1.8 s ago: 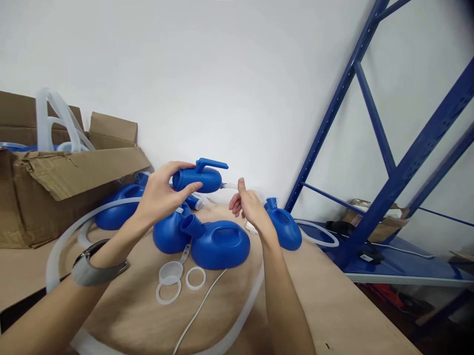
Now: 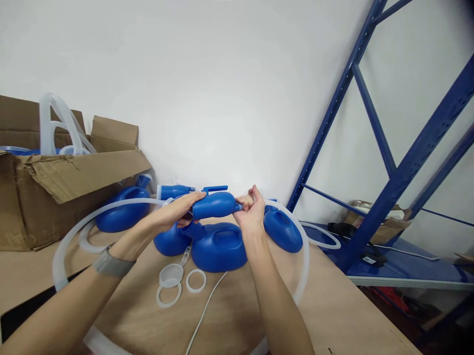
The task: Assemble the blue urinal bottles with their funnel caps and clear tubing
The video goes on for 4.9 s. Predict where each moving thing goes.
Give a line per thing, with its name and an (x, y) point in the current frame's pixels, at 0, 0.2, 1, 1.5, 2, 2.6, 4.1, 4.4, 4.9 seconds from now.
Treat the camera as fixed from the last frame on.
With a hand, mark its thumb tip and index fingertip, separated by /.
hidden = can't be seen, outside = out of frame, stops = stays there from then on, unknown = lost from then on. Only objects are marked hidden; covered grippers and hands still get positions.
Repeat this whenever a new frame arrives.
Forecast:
blue funnel cap with handle: (216, 204) (215, 202) (211, 206) (204, 202) (207, 205) (220, 205) (233, 208) (229, 203) (225, 203)
long clear tubing: (105, 345) (102, 352) (123, 350) (137, 344) (132, 347) (90, 354) stops
white plastic ring: (196, 280) (196, 280) (196, 280) (196, 280) (196, 280) (196, 280) (214, 206) (209, 202) (205, 201)
left hand: (208, 190)/(204, 205) (213, 197)/(209, 197) (208, 195)/(200, 214) (204, 215)/(202, 190) (209, 217)/(204, 191) (218, 218)/(213, 190) (219, 206)/(221, 190) (214, 206)/(215, 188) (212, 208)/(212, 189)
right hand: (253, 182)/(252, 194) (256, 177)/(256, 198) (264, 175)/(258, 187) (293, 190)/(280, 194) (285, 188)/(274, 187) (220, 227)/(219, 190) (235, 217)/(234, 193) (230, 213)/(229, 191) (228, 213)/(227, 191)

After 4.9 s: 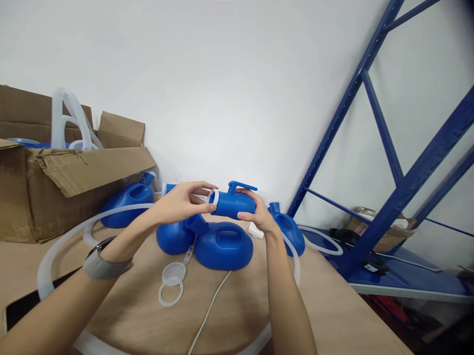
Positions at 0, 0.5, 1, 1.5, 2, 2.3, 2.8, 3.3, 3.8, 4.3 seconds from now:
blue funnel cap with handle: (233, 204) (244, 203) (253, 230) (275, 251) (272, 248) (266, 244) stops
white plastic ring: (213, 201) (223, 199) (235, 237) (259, 253) (260, 254) stops
white plastic ring: (170, 292) (170, 292) (170, 292) (170, 292) (170, 292) (167, 290) (204, 206) (195, 217) (198, 217) (201, 212)
translucent lid with strap: (175, 272) (175, 272) (175, 272) hidden hidden hidden (160, 277) stops
left hand: (220, 209)/(219, 190) (227, 209)/(226, 184) (209, 242)/(218, 218) unknown
right hand: (235, 214)/(233, 192) (239, 213)/(238, 190) (252, 230)/(248, 219) (270, 239)/(273, 244) (199, 278)/(203, 270) (174, 301)/(172, 296) (202, 217)/(203, 216) (212, 232)/(213, 219) (218, 233)/(222, 227) (221, 231)/(223, 217)

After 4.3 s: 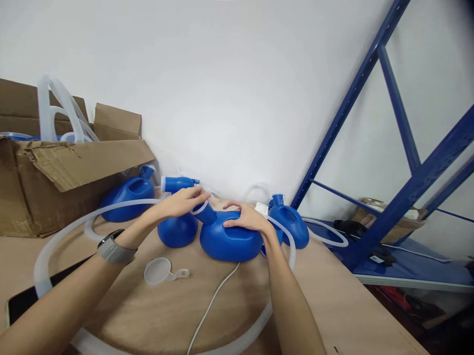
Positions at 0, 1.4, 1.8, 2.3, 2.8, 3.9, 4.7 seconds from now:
white plastic ring: (264, 251) (264, 251) (264, 251) (264, 251) (264, 251) hidden (279, 251)
white plastic ring: (200, 205) (187, 200) (199, 176) (191, 179) (195, 180) (197, 210) (195, 209)
blue urinal bottle: (230, 238) (219, 217) (211, 219) (216, 223) (219, 224) (228, 238) (224, 238)
left hand: (215, 196)/(209, 201) (193, 161)/(211, 185) (202, 164)/(215, 171) (190, 168)/(187, 170) (203, 166)/(207, 169) (181, 244)/(176, 239) (203, 217)/(203, 202)
right hand: (222, 224)/(224, 210) (220, 222)/(222, 197) (223, 206)/(224, 189) (215, 211)/(216, 191) (221, 214)/(220, 191) (217, 227)/(216, 213) (266, 240)/(268, 226)

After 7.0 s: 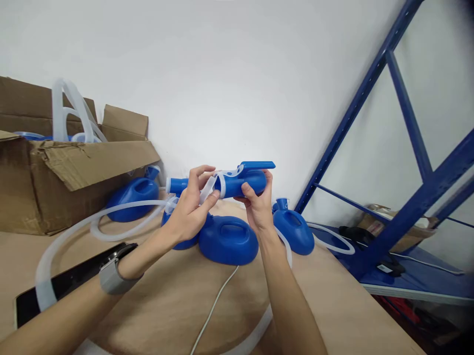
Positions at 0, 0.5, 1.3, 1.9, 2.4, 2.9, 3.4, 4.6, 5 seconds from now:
blue funnel cap with handle: (243, 183) (226, 187) (221, 202) (223, 211) (227, 211) (229, 212) (226, 211) (204, 191) (195, 186)
long clear tubing: (89, 349) (89, 349) (89, 349) (89, 349) (89, 349) (89, 349) (89, 349) (89, 349) (74, 340)
white plastic ring: (221, 185) (207, 191) (205, 198) (207, 210) (209, 212) (210, 212) (207, 211) (187, 182) (166, 172)
translucent lid with strap: (210, 187) (203, 190) (203, 198) (204, 210) (208, 212) (208, 211) (205, 211) (181, 182) (163, 168)
left hand: (216, 190)/(215, 170) (232, 203)/(223, 157) (215, 209)/(226, 179) (216, 217)/(231, 191) (218, 219)/(234, 196) (218, 220)/(230, 190) (220, 216)/(226, 192) (206, 191)/(208, 161) (186, 163)/(194, 151)
right hand: (241, 182)/(257, 171) (227, 183)/(243, 174) (251, 176)/(237, 175) (232, 187)/(229, 186) (236, 188)/(232, 186) (240, 184)/(233, 190) (231, 191)/(225, 185) (271, 184)/(271, 177) (269, 229)/(273, 225)

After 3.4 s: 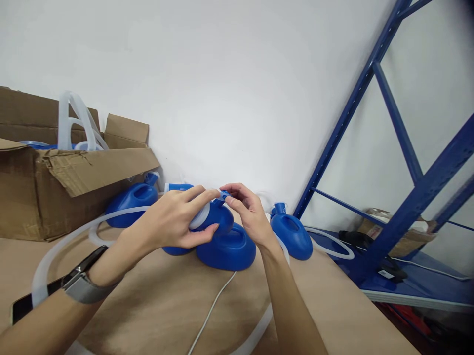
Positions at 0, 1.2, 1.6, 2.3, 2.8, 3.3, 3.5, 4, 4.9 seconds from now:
blue funnel cap with handle: (218, 214) (204, 196) (193, 191) (193, 197) (194, 197) (176, 169) (177, 170) (178, 170) (188, 183)
long clear tubing: (76, 349) (76, 349) (68, 348) (59, 346) (62, 347) (59, 348) (57, 352) (58, 351) (71, 346)
white plastic ring: (202, 215) (183, 187) (163, 178) (165, 181) (169, 180) hidden hidden hidden (163, 170)
translucent lid with strap: (199, 215) (179, 187) (162, 175) (165, 176) (170, 176) (151, 161) (152, 162) (153, 161) (161, 166)
left hand: (214, 220)/(221, 197) (200, 196)/(203, 167) (182, 170)/(190, 158) (183, 174)/(191, 163) (188, 175)/(192, 165) (166, 154)/(166, 154) (167, 155)/(167, 154) (168, 157)/(168, 157) (177, 162)/(180, 150)
right hand: (225, 196)/(220, 190) (265, 189)/(266, 182) (267, 233)/(271, 230) (269, 238)/(275, 237) (296, 208)/(295, 206) (285, 198)/(282, 198) (283, 198)/(279, 198) (283, 198)/(279, 197) (250, 205)/(249, 193)

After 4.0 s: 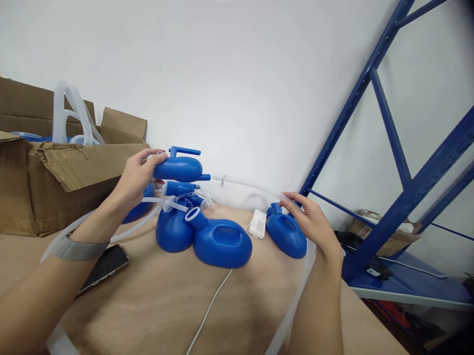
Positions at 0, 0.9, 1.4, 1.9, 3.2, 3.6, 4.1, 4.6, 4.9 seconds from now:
blue funnel cap with handle: (179, 168) (189, 180) (193, 184) (197, 191) (195, 191) (195, 189) (198, 192) (206, 201) (194, 184)
long clear tubing: (62, 343) (72, 339) (73, 339) (81, 332) (75, 332) (70, 331) (73, 329) stops
white plastic ring: hidden (164, 166) (157, 170) (158, 183) (164, 189) (165, 187) (169, 188) (174, 188) hidden
translucent lid with strap: (153, 158) (162, 162) (154, 167) (154, 182) (163, 188) (164, 187) (173, 174) (174, 185) (173, 161)
left hand: (169, 154)/(169, 154) (179, 159)/(182, 147) (178, 159)/(181, 149) (177, 176)/(175, 154) (193, 166)/(192, 177) (191, 165)/(190, 176) (196, 170)/(191, 180) (190, 177)/(196, 185) (182, 155)/(183, 171)
right hand: (282, 198)/(277, 197) (249, 204)/(248, 192) (238, 206)/(245, 215) (238, 199)/(236, 205) (208, 214)/(223, 203) (227, 204)/(223, 198) (220, 212)/(224, 206) (221, 215)/(221, 215) (222, 206)/(223, 193)

